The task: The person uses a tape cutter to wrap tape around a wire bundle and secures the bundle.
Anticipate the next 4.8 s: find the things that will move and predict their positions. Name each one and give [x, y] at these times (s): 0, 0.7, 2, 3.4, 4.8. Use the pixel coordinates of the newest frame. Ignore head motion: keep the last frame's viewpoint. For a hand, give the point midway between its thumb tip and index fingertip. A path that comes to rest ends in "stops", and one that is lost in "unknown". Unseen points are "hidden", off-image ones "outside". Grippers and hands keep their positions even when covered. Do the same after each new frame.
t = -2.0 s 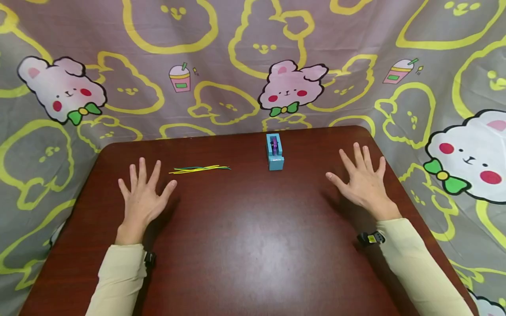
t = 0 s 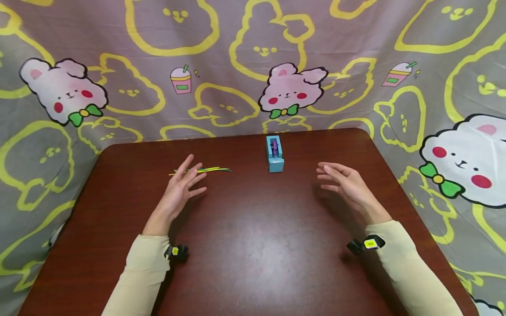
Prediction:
left hand: [193, 161] [256, 149] [272, 149] stops
right hand: [321, 166] [293, 157] [275, 158] [276, 157] [278, 164]

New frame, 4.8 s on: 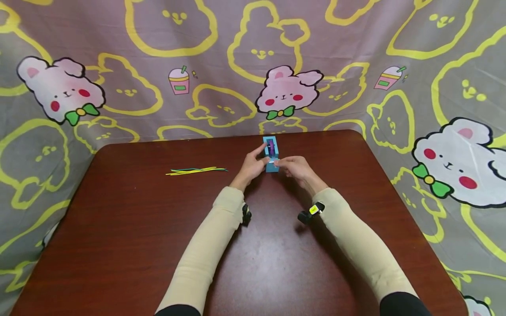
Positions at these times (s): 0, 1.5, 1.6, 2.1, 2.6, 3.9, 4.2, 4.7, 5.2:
strip of translucent pink tape: [274, 161] [275, 165] [275, 166] [276, 168] [277, 171] [278, 176] [278, 178] stops
right hand: [275, 164] [276, 172] [276, 172] [276, 176] [277, 179] [279, 188] [280, 190] [280, 193] [282, 197]

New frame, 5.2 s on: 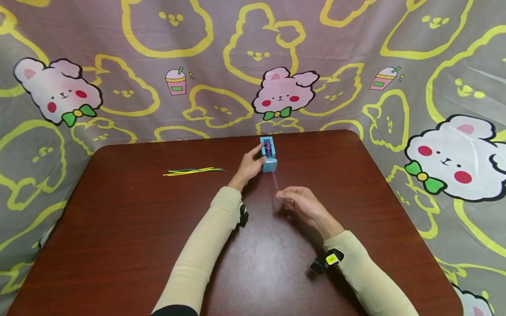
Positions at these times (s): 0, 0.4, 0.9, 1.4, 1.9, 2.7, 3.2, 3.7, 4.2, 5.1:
left hand: [265, 149] [265, 149] [251, 148] [193, 163] [189, 168] [190, 173] [190, 173] [189, 173] [190, 171] [195, 170]

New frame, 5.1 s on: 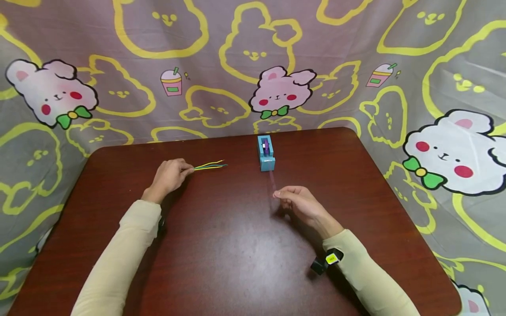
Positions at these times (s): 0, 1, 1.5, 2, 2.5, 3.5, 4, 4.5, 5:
yellow and green wire bundle: [198, 168] [251, 180] [273, 186] [279, 191] stops
left hand: [192, 170] [246, 182] [267, 188] [273, 194] stops

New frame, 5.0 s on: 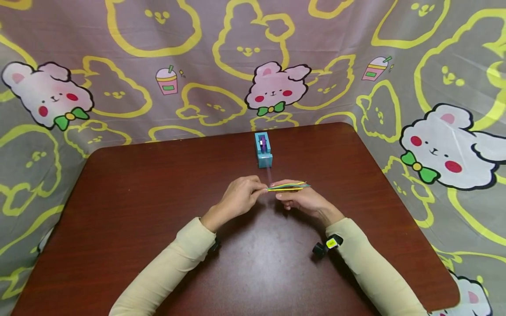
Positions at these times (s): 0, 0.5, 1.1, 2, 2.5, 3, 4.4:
left hand: [268, 191] [266, 191] [267, 193] [259, 189] [258, 194] [257, 189] [260, 188]

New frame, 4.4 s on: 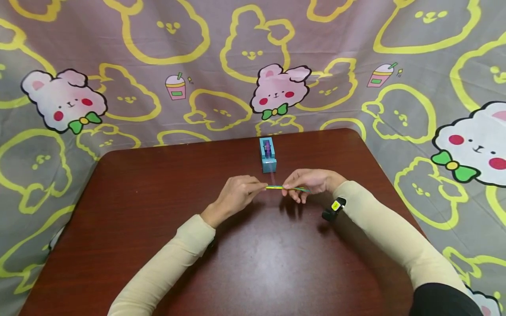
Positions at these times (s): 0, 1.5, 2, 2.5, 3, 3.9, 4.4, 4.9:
yellow and green wire bundle: [274, 187] [273, 182] [271, 179] [272, 182] [272, 180] [272, 180] [271, 178] [270, 175]
left hand: [266, 189] [264, 188] [263, 181] [263, 183] [264, 181] [263, 182] [261, 183] [261, 176]
right hand: [285, 193] [282, 186] [281, 172] [280, 187] [282, 186] [282, 182] [280, 181] [281, 175]

